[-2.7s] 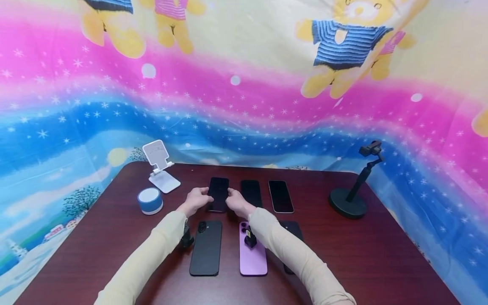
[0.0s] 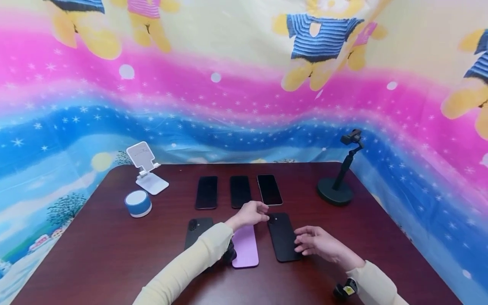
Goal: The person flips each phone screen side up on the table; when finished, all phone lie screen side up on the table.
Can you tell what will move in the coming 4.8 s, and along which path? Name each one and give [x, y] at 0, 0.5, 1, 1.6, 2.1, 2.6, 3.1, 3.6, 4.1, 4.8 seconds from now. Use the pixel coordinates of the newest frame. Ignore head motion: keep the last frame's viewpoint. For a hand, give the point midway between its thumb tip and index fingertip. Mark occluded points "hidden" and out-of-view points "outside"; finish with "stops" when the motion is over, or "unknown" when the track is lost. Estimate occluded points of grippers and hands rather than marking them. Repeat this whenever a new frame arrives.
left hand: [264, 213] [265, 217] [266, 216] [266, 212] [266, 210] [270, 215] [273, 212] [276, 209] stops
right hand: [291, 234] [297, 248] [295, 252] [295, 253] [293, 254] [291, 251] [284, 247] [283, 247] [283, 246] [284, 234]

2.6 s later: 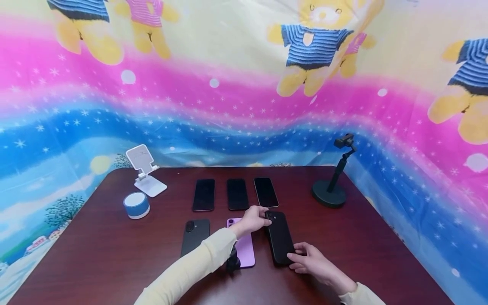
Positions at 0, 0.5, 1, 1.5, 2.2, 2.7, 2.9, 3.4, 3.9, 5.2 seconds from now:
left hand: [267, 217] [269, 213] [272, 210] [273, 208] [274, 210] [275, 209] [273, 208] [265, 217] [264, 218] [261, 226]
right hand: [287, 251] [280, 247] [278, 247] [279, 246] [279, 234] [278, 227] [281, 225] [287, 226] stops

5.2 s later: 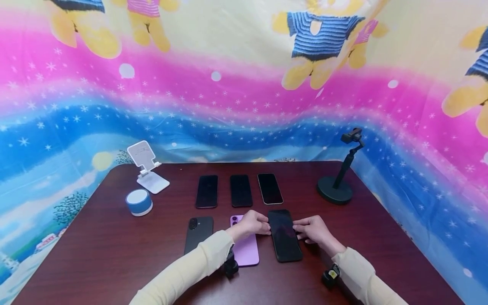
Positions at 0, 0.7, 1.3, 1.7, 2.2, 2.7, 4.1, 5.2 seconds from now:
left hand: [265, 225] [267, 226] [267, 225] [266, 226] [267, 226] [254, 214] [233, 218] [238, 219]
right hand: [289, 225] [289, 226] [290, 225] [290, 225] [290, 225] [286, 225] [256, 258] [246, 253]

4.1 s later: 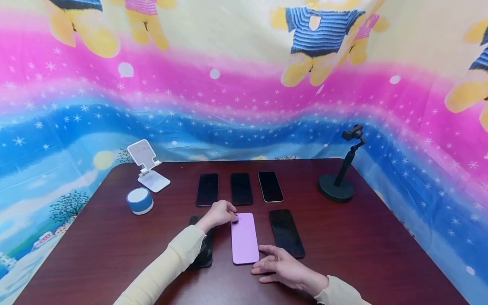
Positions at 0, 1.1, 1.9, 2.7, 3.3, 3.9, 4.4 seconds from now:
left hand: [233, 216] [237, 217] [246, 210] [245, 209] [246, 212] [240, 215] [233, 214]
right hand: [256, 256] [245, 251] [244, 252] [243, 249] [244, 226] [251, 227] [255, 223]

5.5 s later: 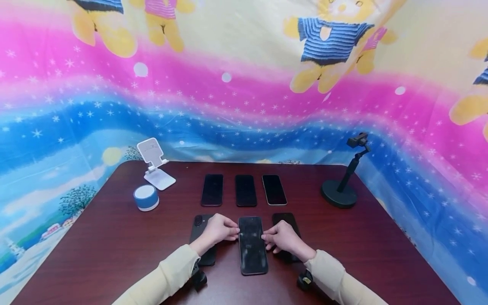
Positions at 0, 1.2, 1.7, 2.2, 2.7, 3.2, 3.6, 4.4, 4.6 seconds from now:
left hand: [236, 230] [235, 229] [236, 226] [237, 226] [236, 226] [235, 228] [236, 230] [210, 213] [200, 210]
right hand: [257, 236] [255, 232] [256, 230] [256, 230] [256, 230] [256, 232] [256, 232] [210, 253] [208, 258]

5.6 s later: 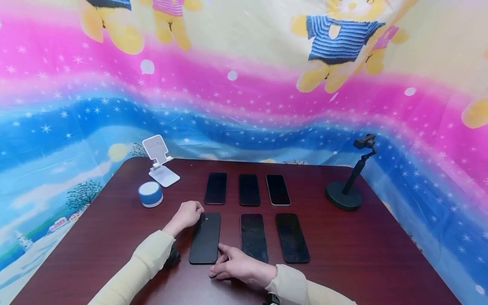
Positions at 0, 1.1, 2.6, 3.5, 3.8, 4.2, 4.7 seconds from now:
left hand: [198, 211] [199, 217] [210, 202] [204, 206] [205, 211] [207, 213] [202, 217]
right hand: [210, 257] [207, 256] [201, 251] [204, 237] [204, 229] [209, 224] [214, 223]

